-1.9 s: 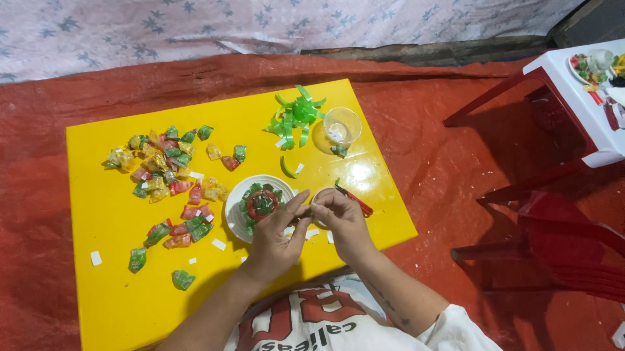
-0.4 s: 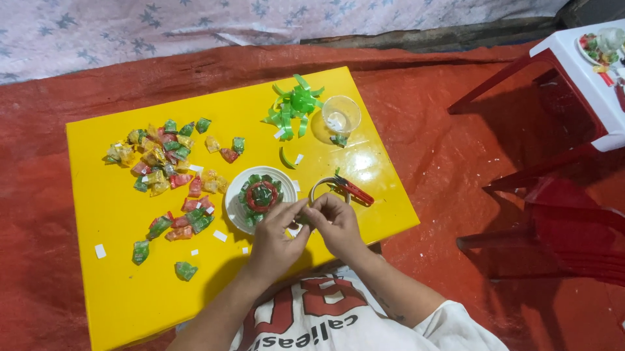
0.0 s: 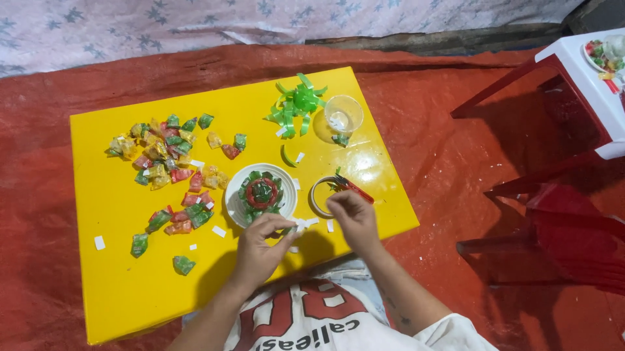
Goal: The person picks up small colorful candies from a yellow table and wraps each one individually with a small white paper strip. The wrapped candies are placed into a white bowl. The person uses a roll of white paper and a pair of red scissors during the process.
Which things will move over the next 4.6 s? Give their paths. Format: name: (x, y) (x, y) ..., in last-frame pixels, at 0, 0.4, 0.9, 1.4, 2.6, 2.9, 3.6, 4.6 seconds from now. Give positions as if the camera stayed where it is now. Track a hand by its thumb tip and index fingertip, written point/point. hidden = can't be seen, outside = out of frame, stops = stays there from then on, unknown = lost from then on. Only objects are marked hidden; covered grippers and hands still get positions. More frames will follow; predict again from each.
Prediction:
green wrapped candy: (282, 232) (272, 241) (274, 234) (275, 224) (278, 217) (281, 218) (287, 223) (290, 202)
roll of white tape: (329, 196) (329, 195) (334, 182) (332, 210) (291, 234) (304, 218) (318, 220) (304, 215)
left hand: (298, 236)/(298, 226) (285, 244)/(283, 237) (284, 240)/(284, 222) (281, 228)/(286, 218) (294, 223)/(290, 209) (297, 216)/(296, 208) (314, 222)/(312, 220) (283, 203)/(291, 190)
right hand: (326, 204)/(325, 203) (319, 213)/(322, 208) (352, 181)/(346, 182) (323, 231)/(322, 234) (304, 237)/(306, 205) (304, 229)/(306, 203) (313, 224)/(309, 209) (308, 211)/(307, 208)

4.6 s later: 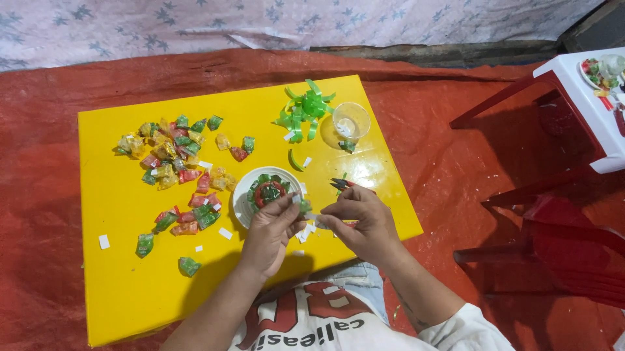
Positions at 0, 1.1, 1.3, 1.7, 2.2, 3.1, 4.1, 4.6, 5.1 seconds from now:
green wrapped candy: (302, 205) (310, 207) (311, 207) (311, 209) (313, 212) (321, 191) (324, 190) stops
roll of white tape: (316, 218) (318, 220) (319, 220) hidden hidden (338, 202) (345, 199) (346, 202) (342, 204)
red scissors: (353, 187) (353, 187) (353, 187) (353, 187) (353, 187) (354, 185) (353, 226) stops
left hand: (295, 206)/(303, 193) (301, 216)/(311, 198) (308, 222)/(313, 197) (315, 221)/(313, 198) (316, 221)/(315, 203) (327, 198)/(323, 187) (328, 194)/(328, 187) (331, 198)/(330, 188) (329, 198)/(331, 192)
right hand: (322, 215)/(320, 211) (320, 211)/(325, 210) (322, 210)/(327, 209) (321, 212)/(325, 213) (323, 219)/(322, 211) (353, 193)/(352, 181) (349, 222)/(328, 229) (352, 217)/(333, 223) (350, 221)/(332, 227)

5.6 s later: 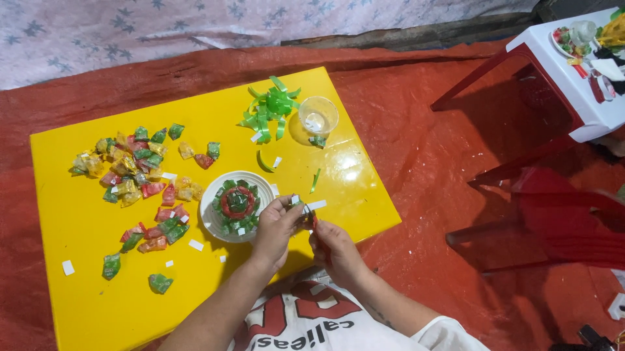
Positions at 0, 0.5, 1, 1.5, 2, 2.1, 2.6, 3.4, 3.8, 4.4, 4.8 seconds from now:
green wrapped candy: (294, 201) (293, 201) (289, 204) (299, 202) (305, 230) (306, 242) (247, 239) (255, 226) (260, 221) (266, 232) (265, 232)
roll of white tape: (311, 208) (311, 209) (301, 202) (297, 197) (310, 199) stops
red scissors: (314, 227) (314, 228) (329, 194) (318, 185) (334, 185) (328, 184) stops
left hand: (302, 205)/(302, 195) (300, 206)/(303, 197) (296, 211)/(292, 197) (302, 206)/(302, 192) (313, 241)/(310, 220) (311, 253)/(310, 237) (258, 248)/(250, 231) (260, 235)/(259, 218) (255, 229)/(258, 208) (271, 240)/(272, 227) (268, 237)/(268, 224)
right hand: (319, 222)/(310, 237) (319, 222)/(305, 231) (321, 197)/(322, 187) (309, 188)/(311, 178) (323, 191)/(332, 174) (319, 193)/(331, 175) (280, 232)/(273, 225) (276, 228)/(267, 221) (273, 224)/(270, 217) (278, 234)/(274, 230) (287, 218)/(289, 205)

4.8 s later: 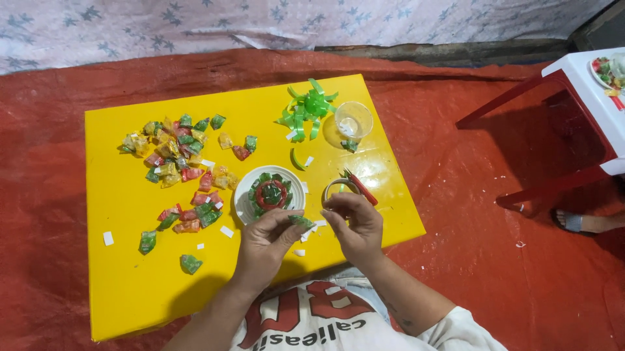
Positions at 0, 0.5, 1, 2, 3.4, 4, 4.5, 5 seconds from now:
green wrapped candy: (302, 222) (303, 218) (308, 219) (280, 207) (325, 196) (329, 219) (348, 200) (351, 196)
left hand: (305, 227)/(305, 215) (303, 224)/(298, 211) (309, 226)/(305, 214) (276, 212)/(275, 204) (302, 272)/(311, 258) (317, 224)/(319, 213) (327, 214)/(329, 213) (327, 227)/(330, 226)
right hand: (326, 212)/(328, 199) (329, 214)/(320, 217) (314, 228)/(312, 218) (298, 229)/(288, 224) (329, 199)/(327, 187) (342, 220)/(330, 203) (353, 207)/(350, 192) (366, 198)/(361, 186)

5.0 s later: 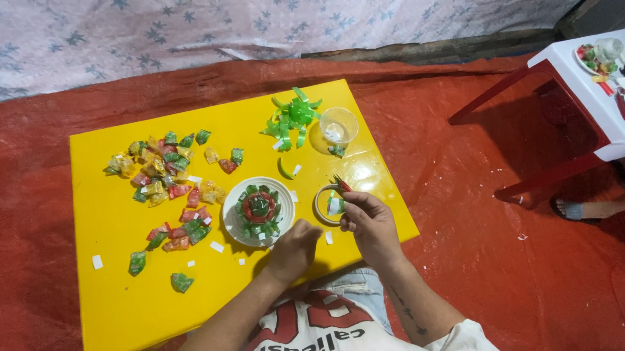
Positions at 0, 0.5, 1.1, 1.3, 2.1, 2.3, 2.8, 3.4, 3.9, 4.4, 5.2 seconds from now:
green wrapped candy: (335, 205) (336, 202) (321, 223) (319, 223) (316, 220) (316, 215) (315, 226) (315, 227) (318, 225) (319, 224) (320, 220)
left hand: (317, 236)/(320, 235) (324, 236)/(325, 225) (313, 224)/(314, 220) (312, 223)/(314, 216) (308, 221)/(314, 212) (304, 218)/(313, 205) (307, 228)/(314, 212) (304, 219)/(316, 219) (313, 228)/(320, 219) (311, 229)/(322, 219) (289, 226)/(293, 210)
right hand: (349, 205)/(344, 194) (348, 200)/(342, 193) (338, 214)/(326, 217) (327, 223)/(319, 212) (312, 231)/(314, 215) (315, 229)/(317, 205) (319, 233)/(311, 211) (323, 229)/(314, 214) (322, 232)/(320, 220) (323, 232)/(323, 221) (327, 227)/(324, 209)

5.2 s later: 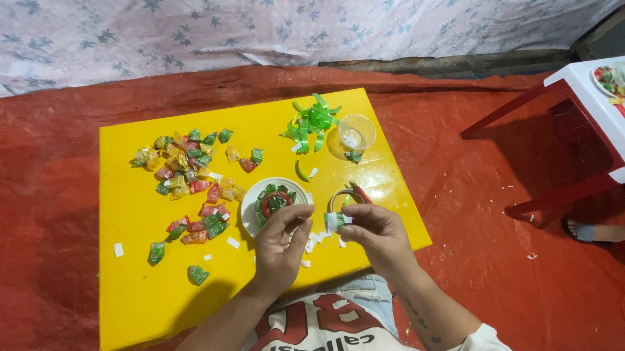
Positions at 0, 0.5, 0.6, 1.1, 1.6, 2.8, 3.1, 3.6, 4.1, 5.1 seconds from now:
green wrapped candy: (338, 221) (333, 226) (331, 229) (328, 250) (321, 233) (313, 249) (314, 251) (313, 242) (318, 233) (313, 228)
left hand: (309, 226)/(313, 210) (321, 237)/(325, 221) (322, 237)/(328, 224) (321, 241)/(323, 236) (313, 233)/(321, 223) (309, 240)/(314, 235) (309, 242)/(314, 237) (309, 228)/(315, 225) (325, 244)/(322, 222) (315, 233)/(320, 217)
right hand: (345, 229)/(342, 211) (343, 230)/(336, 218) (343, 230)/(334, 223) (333, 237)/(320, 239) (329, 239)/(322, 223) (322, 239)/(310, 237) (324, 240)/(311, 240) (324, 234)/(315, 232) (329, 228)/(322, 226) (324, 233)/(321, 219)

